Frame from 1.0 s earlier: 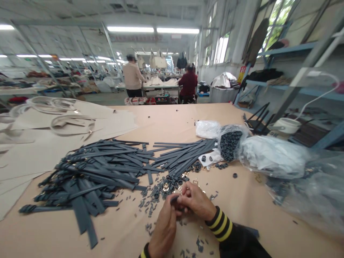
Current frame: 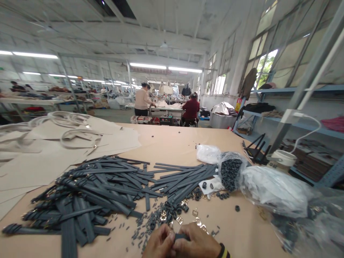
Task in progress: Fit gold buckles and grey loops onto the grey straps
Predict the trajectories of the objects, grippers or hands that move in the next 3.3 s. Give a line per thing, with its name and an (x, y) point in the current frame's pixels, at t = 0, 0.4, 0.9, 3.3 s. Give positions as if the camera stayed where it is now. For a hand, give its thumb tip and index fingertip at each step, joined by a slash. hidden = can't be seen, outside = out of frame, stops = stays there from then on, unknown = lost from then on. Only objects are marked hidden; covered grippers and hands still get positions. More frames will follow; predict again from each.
grey strap with gold buckle: (182, 237) (177, 238) (195, 237) (195, 227)
left hand: (176, 231)/(172, 240) (175, 233)/(170, 238) (177, 232)/(174, 242) (169, 232)/(171, 250)
right hand: (175, 244)/(182, 247) (178, 236)/(183, 244) (185, 219)/(186, 223) (170, 243)/(171, 240)

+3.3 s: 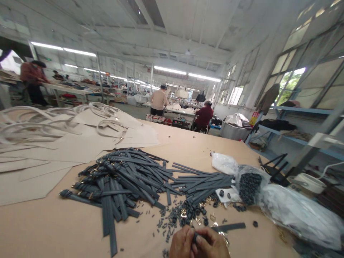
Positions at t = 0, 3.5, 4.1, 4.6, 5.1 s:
grey strap: hidden hidden hidden (233, 221) (191, 225)
right hand: (197, 237)/(193, 236) (220, 235)/(217, 244) (208, 188)/(206, 186) (201, 218)/(199, 221) (197, 231)/(195, 231)

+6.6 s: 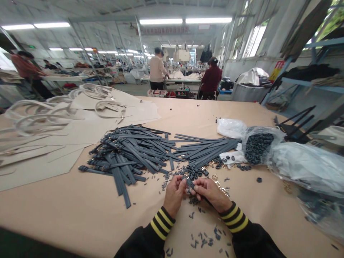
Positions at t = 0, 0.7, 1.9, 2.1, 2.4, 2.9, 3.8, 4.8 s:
grey strap: (191, 184) (203, 183) (257, 227) (256, 226) (252, 215) (246, 211) (203, 181) (202, 177)
gold buckle: hidden (193, 181) (195, 184) (196, 183) (196, 185) (196, 187) hidden (201, 182)
left hand: (186, 179)/(185, 179) (190, 184)/(193, 184) (194, 185)/(190, 184) (193, 185)/(191, 188) (195, 187)/(192, 190) (198, 188)/(194, 189) (178, 174)/(178, 177) (188, 171)/(190, 173)
right hand: (193, 187)/(194, 188) (203, 180)/(206, 190) (199, 186)/(201, 193) (199, 186)/(201, 194) (201, 188)/(203, 195) (198, 184)/(197, 191) (203, 181)/(204, 187) (202, 178)/(203, 183)

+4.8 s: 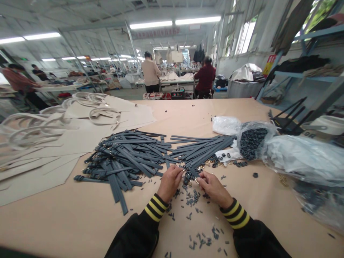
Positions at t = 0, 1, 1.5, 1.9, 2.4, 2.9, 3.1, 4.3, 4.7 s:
grey strap: (198, 177) (196, 179) (196, 181) (197, 181) (196, 184) (197, 183) (196, 180) (186, 189) (185, 189)
gold metal ring: (183, 170) (191, 187) (190, 187) (190, 185) (191, 185) (191, 185) (191, 183) (193, 191) (190, 192)
left hand: (183, 173)/(185, 174) (193, 185)/(194, 186) (190, 183)/(189, 189) (190, 184)/(190, 191) (190, 187)/(190, 193) (189, 182)/(188, 189) (188, 183)/(188, 190) (194, 190)/(191, 195) (190, 189)/(189, 191)
right hand: (198, 178)/(199, 183) (193, 185)/(197, 190) (193, 186)/(197, 192) (193, 185)/(198, 192) (192, 187)/(197, 194) (192, 187)/(196, 194) (196, 180)/(196, 183) (193, 191)/(195, 190) (191, 191)/(191, 192)

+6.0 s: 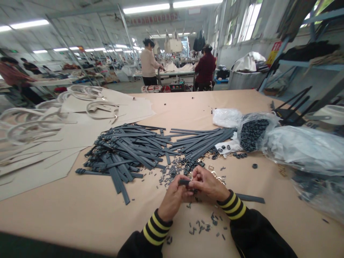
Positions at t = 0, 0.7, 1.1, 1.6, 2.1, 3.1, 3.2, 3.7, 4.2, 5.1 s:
grey strap: (185, 183) (189, 188) (193, 192) (189, 188) (196, 189) (211, 186) (205, 184) (212, 175) (211, 174) (214, 176)
gold metal ring: (191, 180) (188, 182) (187, 188) hidden hidden hidden hidden hidden hidden hidden
left hand: (189, 183)/(190, 182) (190, 184)/(188, 187) (189, 191)/(188, 191) (185, 186)/(182, 188) (191, 186)/(189, 190) (190, 183)/(187, 187) (189, 182)/(187, 186) (186, 180)/(184, 185) (187, 181)/(185, 185) (188, 183)/(188, 188)
right hand: (191, 183)/(195, 178) (189, 188)/(195, 190) (192, 195)/(194, 200) (190, 192)/(192, 200) (196, 186)/(197, 191) (204, 172)/(209, 174) (202, 175)/(207, 178) (193, 183)/(199, 187) (192, 183)/(194, 183) (190, 185)/(190, 186)

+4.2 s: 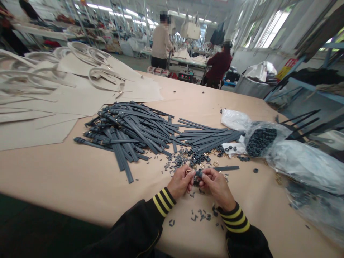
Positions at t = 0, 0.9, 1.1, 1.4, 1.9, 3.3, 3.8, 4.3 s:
grey strap: (216, 170) (219, 171) (216, 168) (215, 167) (212, 181) (197, 178) (163, 151) (168, 157)
left hand: (197, 171)/(193, 175) (197, 174)/(195, 178) (196, 171)/(196, 179) (195, 170)/(195, 181) (197, 173)/(195, 177) unknown
right hand: (201, 174)/(201, 175) (199, 176)/(197, 176) (198, 174)/(198, 174) (195, 173)/(196, 176) (210, 171)/(207, 168) (200, 181)/(204, 192) (237, 166)/(235, 169) (210, 151)/(206, 147)

